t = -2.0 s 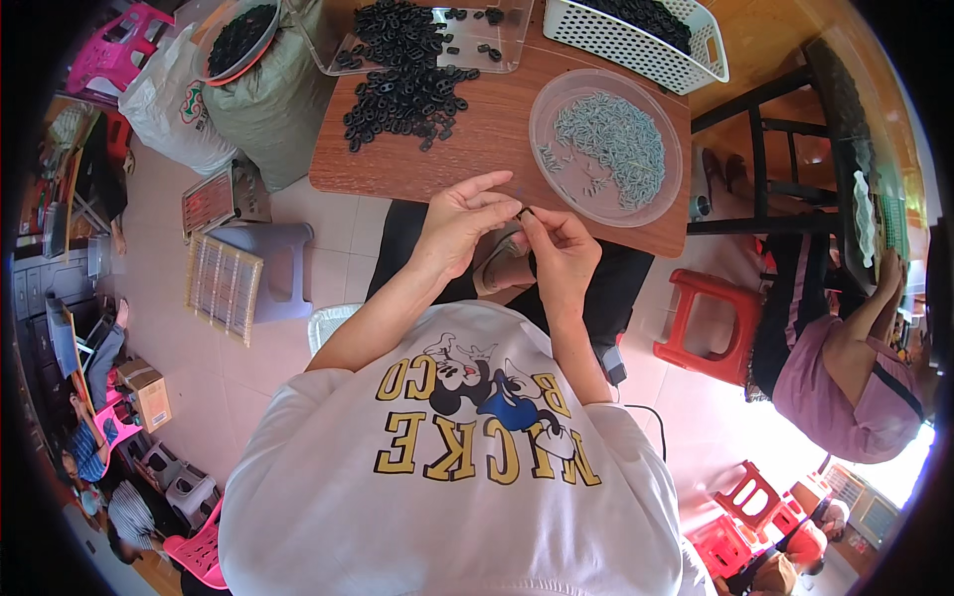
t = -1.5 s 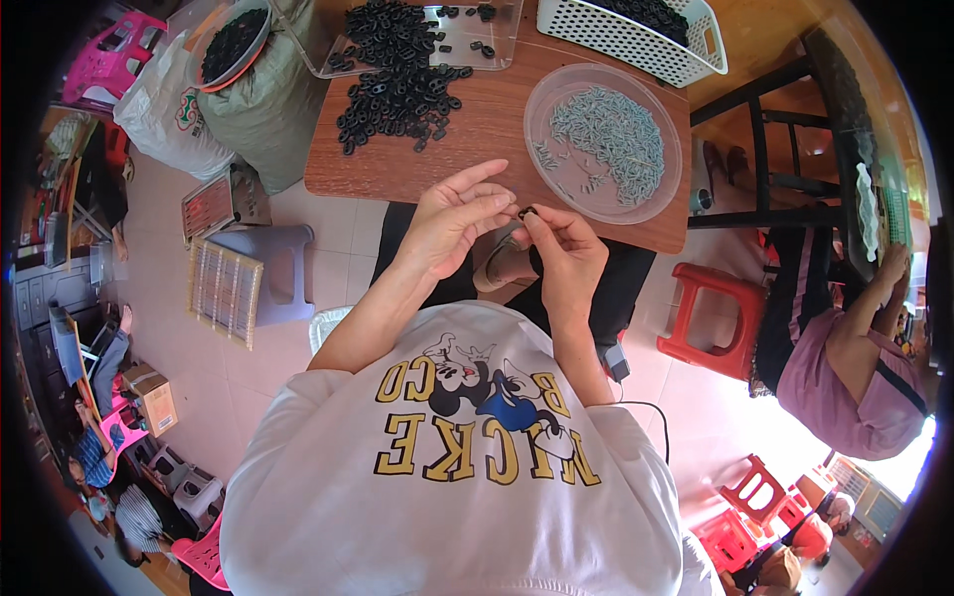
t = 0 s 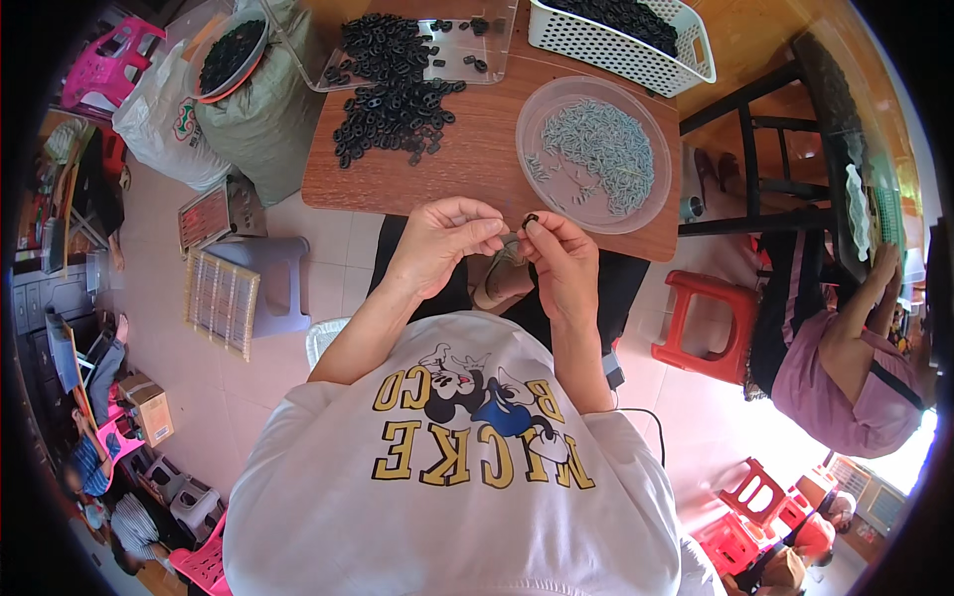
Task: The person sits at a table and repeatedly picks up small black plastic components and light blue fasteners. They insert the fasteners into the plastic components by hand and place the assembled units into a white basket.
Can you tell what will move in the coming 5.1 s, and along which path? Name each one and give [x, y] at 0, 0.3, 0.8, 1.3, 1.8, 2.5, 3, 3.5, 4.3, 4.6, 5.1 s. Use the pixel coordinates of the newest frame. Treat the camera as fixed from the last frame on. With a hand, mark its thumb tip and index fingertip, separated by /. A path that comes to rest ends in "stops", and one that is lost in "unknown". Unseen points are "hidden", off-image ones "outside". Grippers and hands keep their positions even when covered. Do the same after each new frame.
black oval plastic piece: [529, 221] [515, 220] [513, 221] [513, 224] [514, 227] [509, 235] [514, 226] [501, 232] [507, 225] [507, 232] [509, 224]
left hand: [489, 223]/[496, 217] [488, 220]/[498, 213] [496, 226]/[501, 202] [496, 228]/[502, 205] [497, 231]/[503, 208] [494, 236]/[501, 211] [498, 223]/[499, 195] [480, 229]/[482, 197] [489, 223]/[493, 190] stops
right hand: [532, 227]/[529, 216] [518, 229]/[515, 217] [517, 231]/[515, 218] [519, 235]/[517, 221] [520, 238]/[519, 224] [517, 245]/[519, 230] [519, 236]/[517, 228] [507, 236]/[506, 234] [511, 234]/[510, 226] stops

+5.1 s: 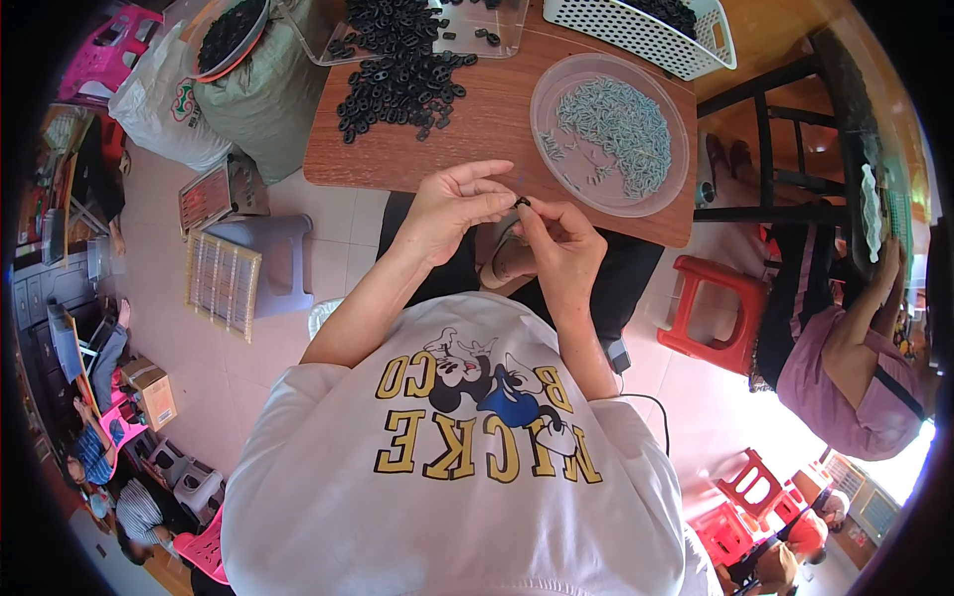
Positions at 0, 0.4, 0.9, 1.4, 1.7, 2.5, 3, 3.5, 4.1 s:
left hand: [503, 197]/[507, 168] [505, 197]/[507, 165] [506, 201]/[510, 164] [509, 206]/[512, 172] [508, 201]/[512, 170] [501, 202]/[503, 167] [504, 192]/[511, 178] [501, 188]/[507, 192] [500, 200]/[509, 199]

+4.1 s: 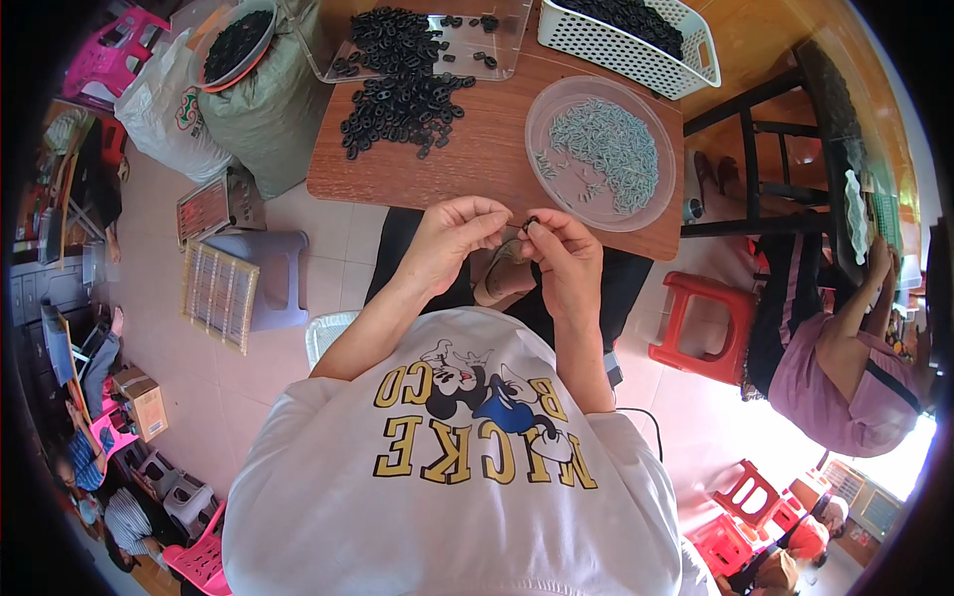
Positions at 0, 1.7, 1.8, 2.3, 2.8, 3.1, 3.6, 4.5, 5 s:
black oval plastic piece: [531, 222] [530, 228] [531, 225] [527, 222] [518, 225] [518, 226] [519, 229] [516, 236] [516, 241]
left hand: [497, 216]/[505, 215] [511, 234]/[523, 222] [514, 234]/[524, 223] [500, 218]/[509, 209] [496, 220]/[501, 208] [497, 220]/[502, 204] [498, 222]/[505, 207] [496, 229]/[505, 214] [496, 234]/[505, 213]
right hand: [535, 228]/[532, 213] [541, 231]/[547, 212] [541, 230]/[543, 215] [532, 231]/[534, 219] [521, 233]/[523, 224] [520, 235]/[523, 226] [523, 238]/[524, 230] [521, 246]/[521, 236] [518, 250]/[521, 241]

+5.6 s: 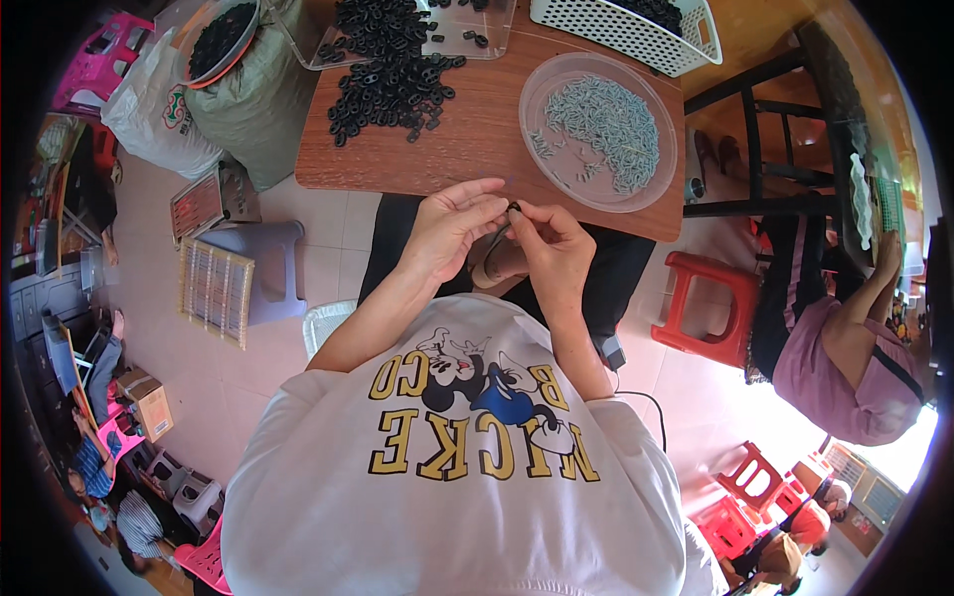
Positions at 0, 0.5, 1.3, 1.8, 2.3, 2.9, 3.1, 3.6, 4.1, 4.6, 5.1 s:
black oval plastic piece: [513, 207] [512, 212] [497, 213] [672, 209] hidden hidden hidden hidden hidden hidden hidden
black oval plastic piece: hidden hidden hidden hidden hidden hidden hidden [467, 127] [538, 171] [515, 185] [506, 185]
left hand: [493, 201]/[498, 184] [496, 207]/[503, 197] [481, 214]/[486, 201] [430, 237]/[436, 237] [413, 238]/[420, 236] [412, 243]/[418, 239] [413, 244]/[417, 237] [403, 193]/[405, 184] [470, 168]/[475, 157] [477, 178]/[488, 172] [481, 179]/[486, 165]
right hand: [517, 217]/[519, 208] [517, 222]/[520, 211] [500, 223]/[504, 216] [671, 212]/[673, 209] [698, 172]/[695, 164] [448, 57]/[454, 48] [446, 60]/[452, 52] [476, 126]/[471, 116] [541, 180]/[538, 159] [521, 195]/[518, 177] [512, 195]/[511, 182]

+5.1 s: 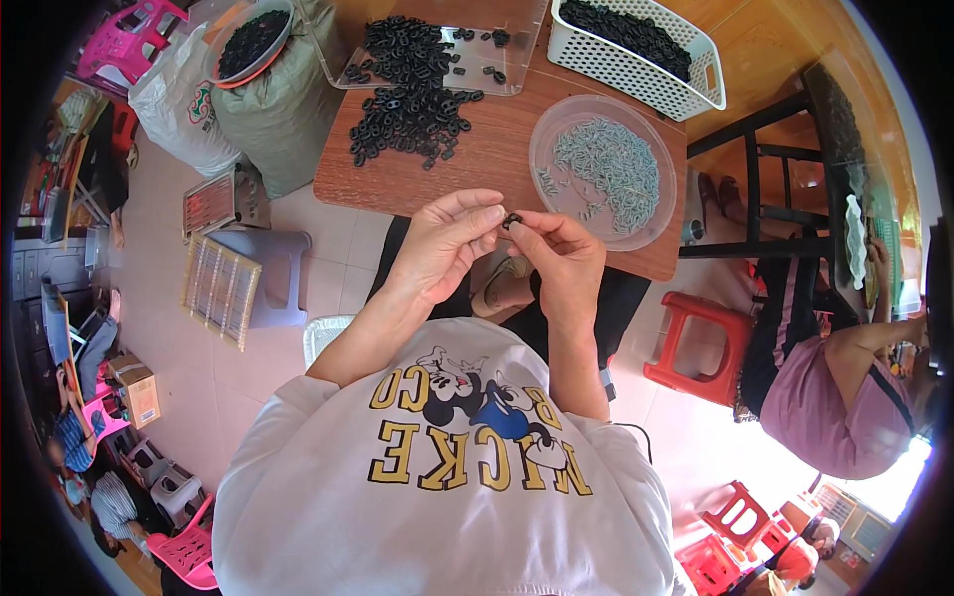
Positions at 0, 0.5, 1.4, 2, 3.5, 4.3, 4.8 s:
small light blue fastener: [505, 223] [516, 229] [534, 238] [529, 224] hidden hidden hidden
black oval plastic piece: [513, 219] [510, 223] [541, 236] [535, 226] [512, 201] [510, 213] [506, 221]
black oval plastic piece: hidden hidden hidden hidden [511, 195] [508, 209] [504, 218]
left hand: [489, 211]/[495, 198] [495, 220]/[497, 200] [481, 178]/[483, 162] [470, 143]/[481, 131] [496, 200]/[499, 186] [499, 228]/[503, 199] [492, 231]/[498, 209]
right hand: [517, 228]/[518, 216] [512, 234]/[514, 223] [540, 245]/[543, 236] [540, 234]/[538, 218] [518, 208]/[521, 190] [514, 224]/[513, 194] [510, 231]/[508, 208]

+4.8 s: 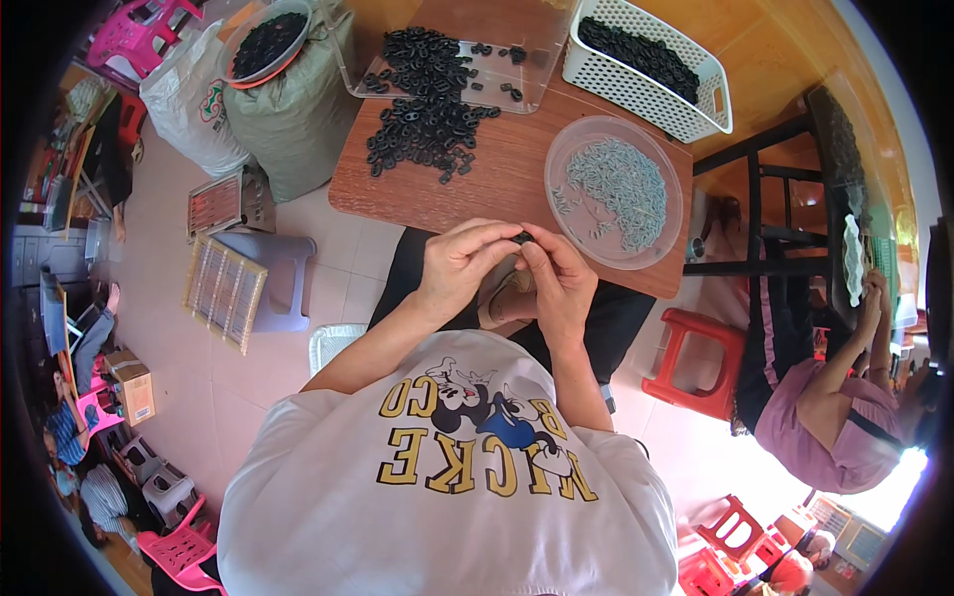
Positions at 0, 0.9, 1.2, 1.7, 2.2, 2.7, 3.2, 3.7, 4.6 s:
black oval plastic piece: hidden hidden hidden hidden hidden hidden [531, 313] [554, 307] [568, 309]
left hand: [510, 247]/[516, 226] [442, 247]/[450, 230] [441, 249]/[450, 238] [443, 242]/[452, 233] [440, 225]/[448, 215] [428, 222]/[434, 210] [542, 187]/[528, 166] [530, 197]/[523, 171] [570, 211]/[572, 205]
right hand: [527, 248]/[526, 225] [590, 129]/[595, 119] [472, 164]/[477, 157] [466, 162]/[470, 157] [462, 160]/[468, 154] [462, 156]/[466, 153] [540, 312]/[532, 304] [562, 312]/[558, 301] [569, 313]/[570, 297]

